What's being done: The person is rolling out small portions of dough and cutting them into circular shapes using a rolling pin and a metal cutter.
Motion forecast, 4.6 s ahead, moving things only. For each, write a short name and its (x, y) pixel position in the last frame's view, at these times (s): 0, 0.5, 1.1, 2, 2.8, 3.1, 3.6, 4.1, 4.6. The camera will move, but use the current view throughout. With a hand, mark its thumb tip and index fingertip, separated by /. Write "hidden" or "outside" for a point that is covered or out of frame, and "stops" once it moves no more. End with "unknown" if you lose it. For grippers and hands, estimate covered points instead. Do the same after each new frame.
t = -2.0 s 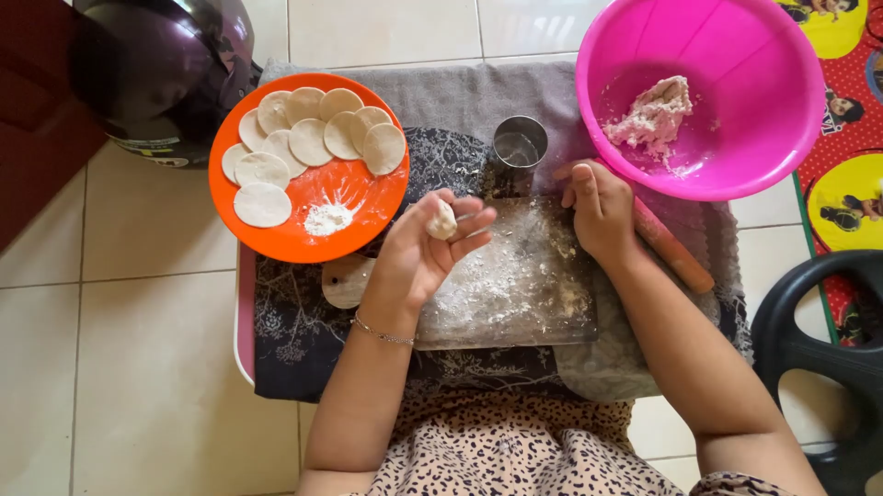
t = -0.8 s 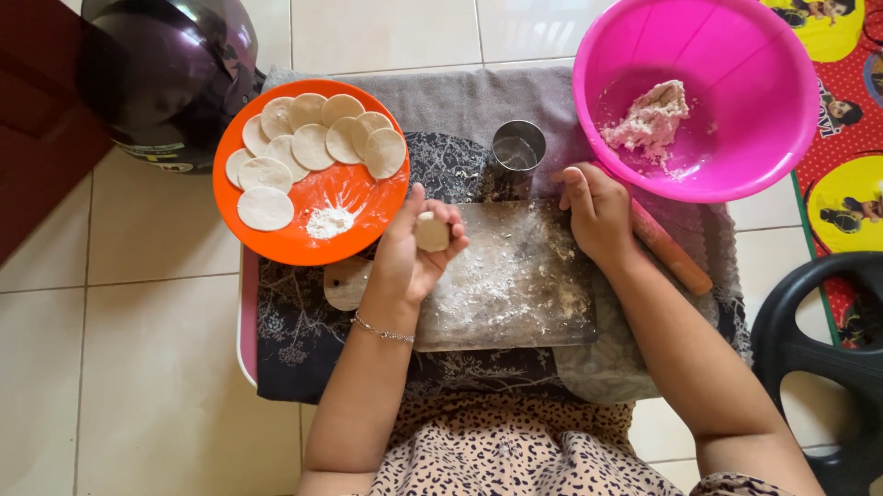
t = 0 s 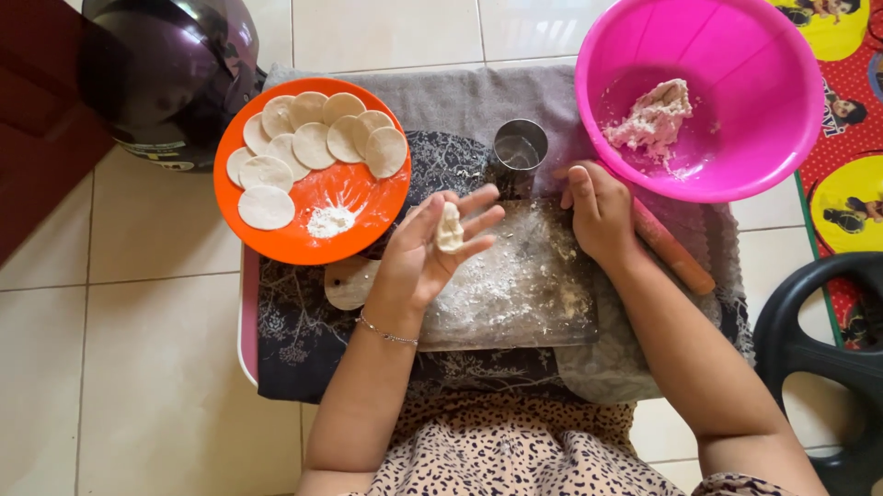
small piece of dough: (448, 229) (424, 228) (452, 231) (497, 228) (530, 217) (542, 213) (572, 223) (602, 255) (580, 254)
left hand: (435, 194)/(452, 204) (399, 183)/(429, 205) (424, 214)/(457, 207) (491, 220)/(500, 216) (438, 196)/(459, 220) (445, 199)/(463, 222) stops
right hand: (580, 167)/(556, 177) (581, 165)/(556, 175) (555, 188)/(545, 183) (494, 256)/(487, 205) (585, 160)/(573, 228) (544, 179)/(529, 195) (564, 192)/(546, 211) (652, 210)/(609, 276) (590, 230)/(567, 240)

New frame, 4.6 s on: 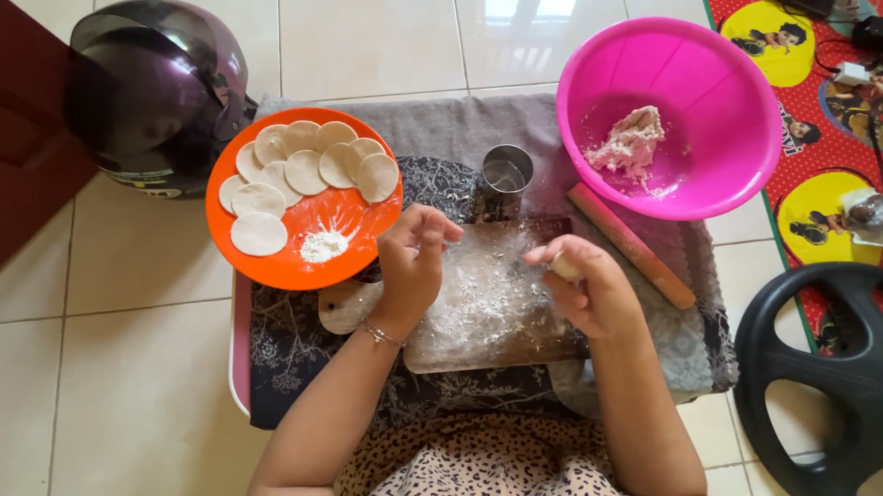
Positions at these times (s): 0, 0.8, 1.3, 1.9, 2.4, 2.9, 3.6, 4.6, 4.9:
small piece of dough: (566, 266) hidden hidden hidden (556, 269) (569, 272) (588, 277) (560, 272) (546, 275)
right hand: (574, 243)/(552, 253) (620, 232)/(587, 295) (634, 232)/(605, 295) (602, 229)/(587, 292) (573, 235)/(531, 229) (622, 234)/(589, 286) (624, 230)/(589, 285) (582, 241)/(532, 226) (549, 266)/(535, 215)

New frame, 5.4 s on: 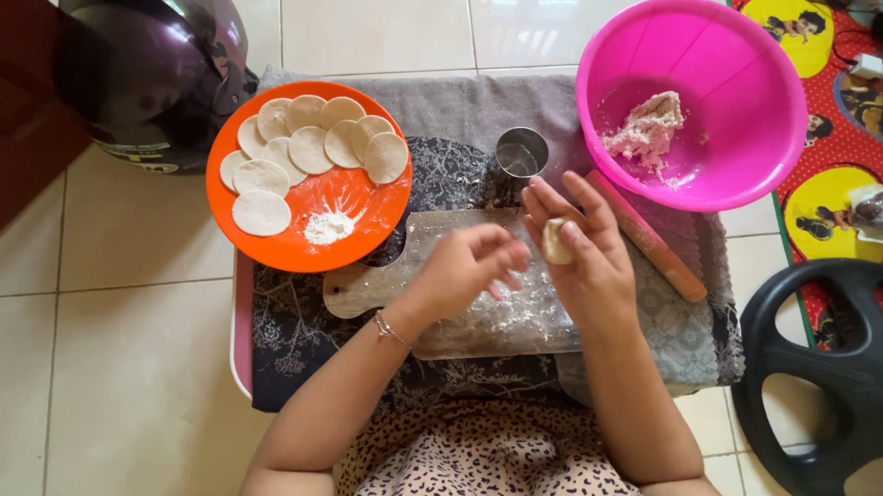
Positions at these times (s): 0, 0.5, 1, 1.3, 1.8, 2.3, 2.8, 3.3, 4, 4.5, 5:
small piece of dough: (557, 241) (513, 228) (507, 230) (509, 230) (519, 247) (486, 226) (479, 218) (500, 238) (524, 209) (524, 207) (505, 226)
left hand: (522, 249)/(521, 253) (503, 226)/(503, 215) (500, 238)/(500, 220) (501, 229)/(508, 219) (509, 242)/(524, 230) (478, 210)/(489, 208) (469, 204)/(487, 206) (504, 235)/(516, 234) (489, 301)/(470, 204) (515, 256)/(479, 159) (501, 234)/(500, 223)
right hand: (568, 229)/(573, 171) (518, 252)/(520, 231) (525, 227)/(519, 217) (520, 232)/(517, 206) (527, 228)/(504, 221) (524, 265)/(526, 242) (507, 282)/(546, 262) (504, 241)/(511, 227) (540, 217)/(535, 203) (540, 213)/(534, 201) (504, 222)/(508, 214)

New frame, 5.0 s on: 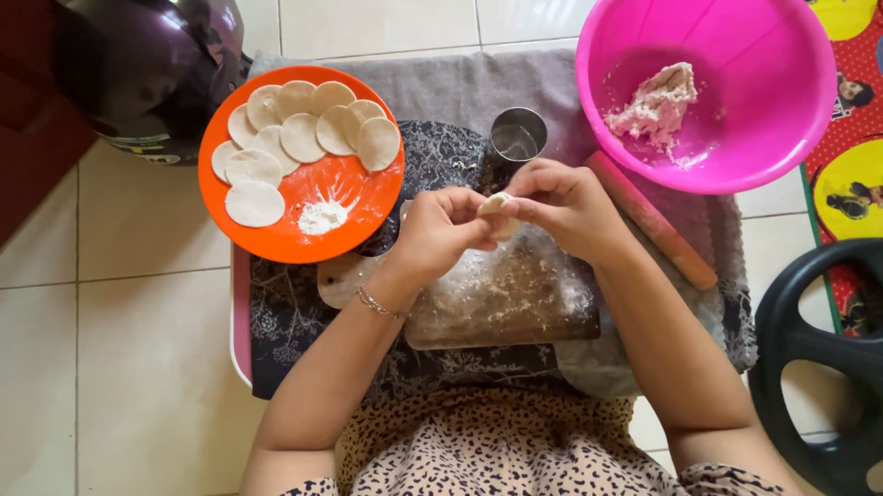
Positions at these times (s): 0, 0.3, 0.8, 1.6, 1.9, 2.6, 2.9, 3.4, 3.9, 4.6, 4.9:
small piece of dough: (499, 215) (497, 212) (492, 195) (493, 263) (492, 260) (492, 260) (492, 260) (482, 272) (486, 262) (502, 281) (537, 258)
left hand: (498, 223)/(498, 211) (495, 207)/(492, 195) (495, 216)/(479, 191) (505, 270)/(491, 242) (378, 210)/(354, 209) (423, 208)/(422, 191) (487, 247)/(493, 258) (476, 256)/(494, 256) (486, 242)/(482, 246) (473, 304)/(464, 255) (489, 309)/(482, 257)
right hand: (501, 210)/(506, 202) (509, 194)/(508, 203) (497, 216)/(503, 203) (523, 196)/(526, 199) (524, 189)/(522, 193) (520, 195)/(518, 200) (521, 211)/(516, 213) (488, 270)/(489, 263) (502, 276)/(498, 229) (520, 287)/(508, 273) (552, 265)/(554, 249)

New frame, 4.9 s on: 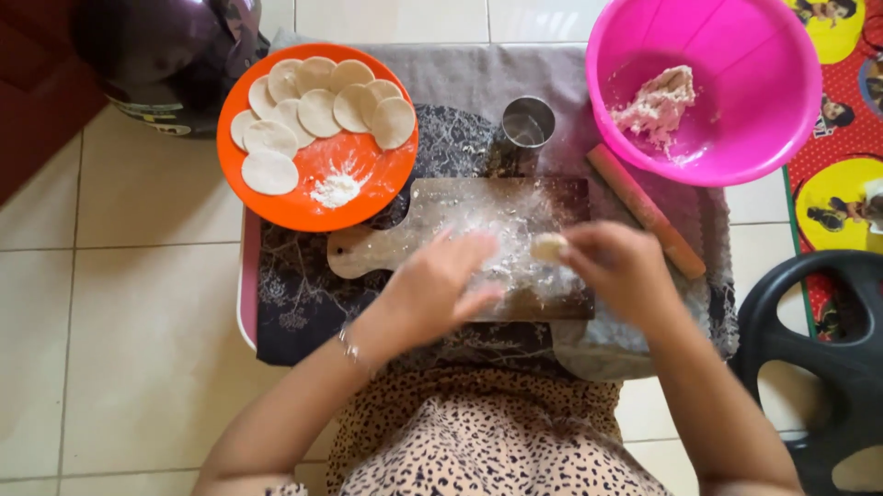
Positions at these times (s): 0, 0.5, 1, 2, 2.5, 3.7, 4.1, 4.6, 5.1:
small piece of dough: (549, 248) (518, 209) (510, 214) (517, 233) (514, 232) (517, 226) (524, 224) (525, 225) (521, 209)
left hand: (500, 295)/(496, 244) (506, 218)/(502, 211) (520, 231)/(509, 181) (512, 222)/(513, 217) (516, 238)/(508, 203) (510, 236)/(508, 227) (529, 251)/(524, 222) (523, 247)/(517, 213) (515, 232)/(507, 194)
right hand: (563, 256)/(565, 240) (522, 227)/(528, 223) (524, 227)/(529, 224) (522, 227)/(529, 223) (517, 228)/(524, 221) (515, 218)/(510, 203) (518, 214)/(522, 215) (521, 225)/(526, 229) (516, 221)/(523, 164)

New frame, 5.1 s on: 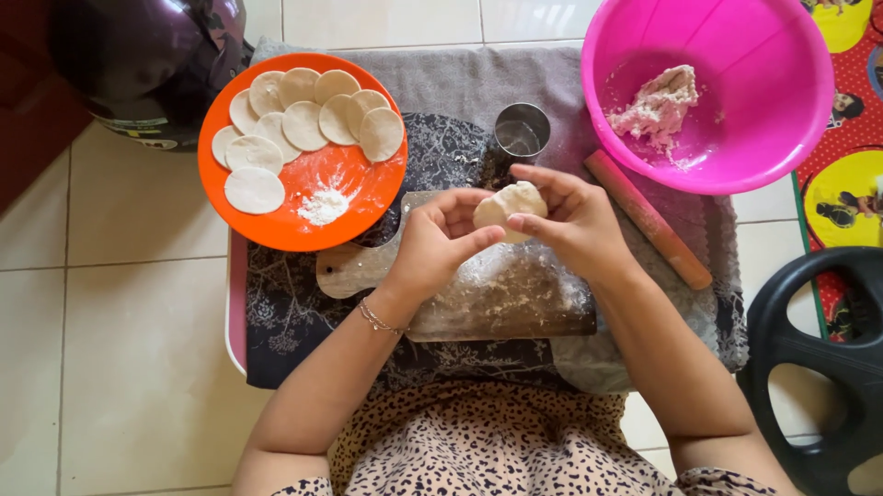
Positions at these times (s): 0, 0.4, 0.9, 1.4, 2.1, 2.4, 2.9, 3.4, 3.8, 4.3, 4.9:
small piece of dough: (510, 212) (495, 211) (498, 223) (505, 231) (504, 227) (508, 225) (510, 224) (515, 231) stops
left hand: (505, 235)/(496, 197) (494, 227)/(484, 199) (499, 228)/(493, 204) (498, 228)/(497, 220) (504, 230)/(502, 215) (503, 222)/(497, 195) (499, 221)/(495, 191) (503, 234)/(486, 182) (501, 231)/(491, 206) stops
right hand: (506, 225)/(511, 165) (507, 225)/(506, 208) (504, 233)/(511, 226) (511, 226)/(517, 226) (504, 228)/(505, 197) (510, 219)/(513, 215) (512, 220)/(512, 182) (513, 225)/(517, 219) (521, 214)/(518, 210) (506, 238)/(509, 220) (514, 224)/(514, 215)

